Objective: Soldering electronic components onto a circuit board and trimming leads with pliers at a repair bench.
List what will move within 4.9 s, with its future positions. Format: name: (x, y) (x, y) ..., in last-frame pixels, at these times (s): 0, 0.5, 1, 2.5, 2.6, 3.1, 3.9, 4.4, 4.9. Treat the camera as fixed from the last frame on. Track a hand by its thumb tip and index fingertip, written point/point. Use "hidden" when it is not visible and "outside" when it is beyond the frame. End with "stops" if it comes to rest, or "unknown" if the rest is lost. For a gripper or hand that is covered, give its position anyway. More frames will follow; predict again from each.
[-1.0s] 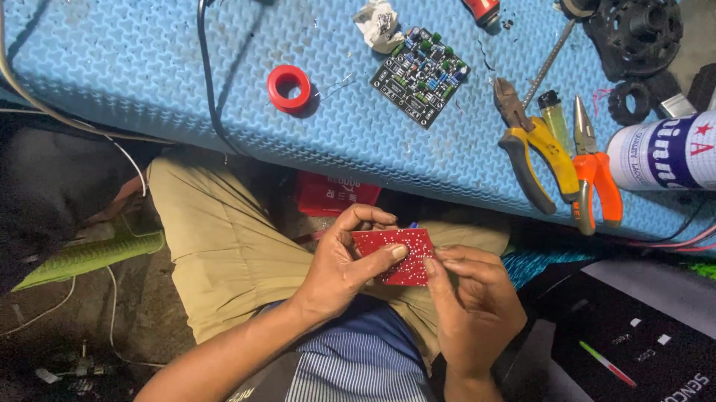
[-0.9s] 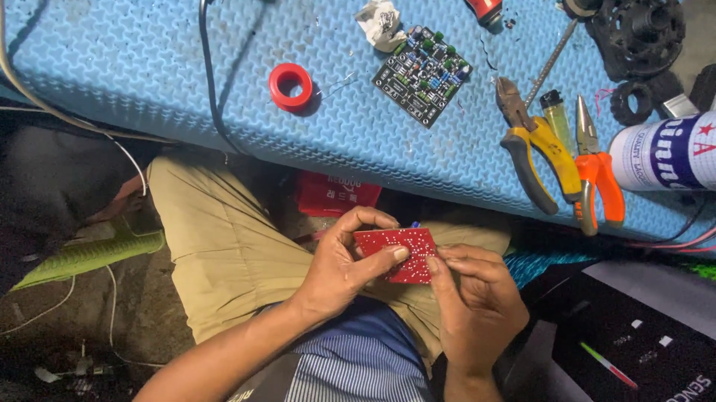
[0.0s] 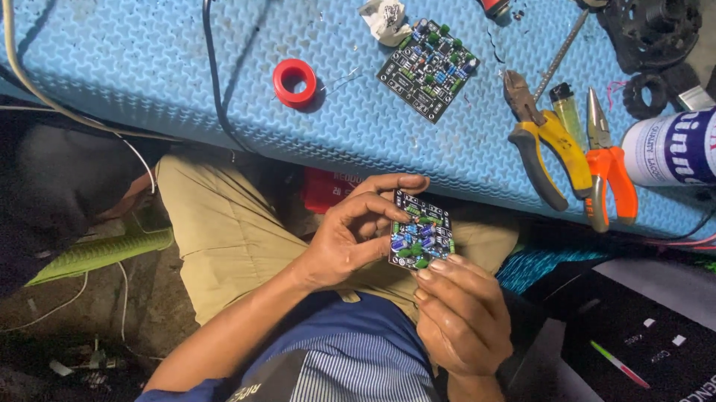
red-backed circuit board: (421, 232) (410, 244) (403, 265) (406, 268) (405, 266) (412, 232) (436, 89) (436, 92) (430, 88)
orange-handled needle-nose pliers: (605, 162) (605, 162) (605, 162) (605, 162) (605, 162) (605, 162) (605, 162) (605, 162) (602, 146)
left hand: (403, 240)/(404, 222) (402, 248)/(395, 232) (408, 257)/(406, 244) (416, 261)/(414, 250) (417, 263)/(413, 250) (423, 226)/(427, 212) (458, 81)/(457, 65) (454, 87)/(457, 68) (446, 89)/(444, 70)
right hand: (421, 286)/(422, 300) (433, 296)/(436, 293) (432, 254)/(442, 254) (434, 256)/(440, 248) (433, 256)/(439, 248) (455, 224)/(458, 215) (477, 74)/(487, 70) (479, 80)/(485, 74) (615, 125)/(612, 123)

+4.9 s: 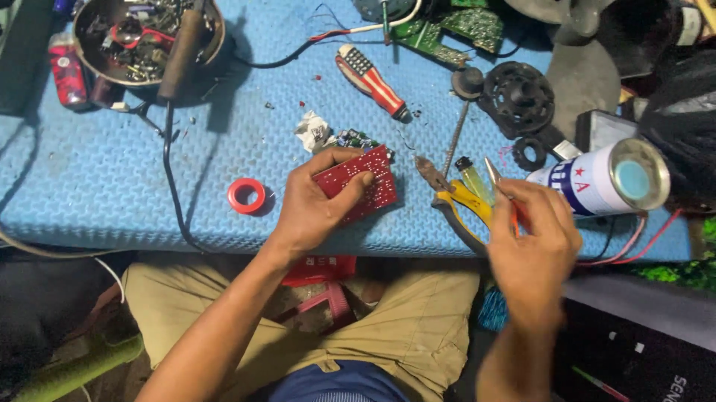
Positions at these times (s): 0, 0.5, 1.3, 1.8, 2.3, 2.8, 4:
red-backed circuit board: (358, 183) (351, 179) (346, 185) stops
orange-handled needle-nose pliers: (507, 201) (514, 213) (408, 252) (399, 232) (397, 232) (396, 230) (399, 235)
left hand: (370, 183)/(366, 169) (363, 172)/(359, 160) (358, 173)/(351, 167) stops
right hand: (503, 190)/(498, 191) (513, 244)/(527, 219) (412, 277)/(379, 272) (401, 251)/(372, 245) (403, 250)/(376, 255) (399, 246)/(372, 270) (396, 256)/(372, 249)

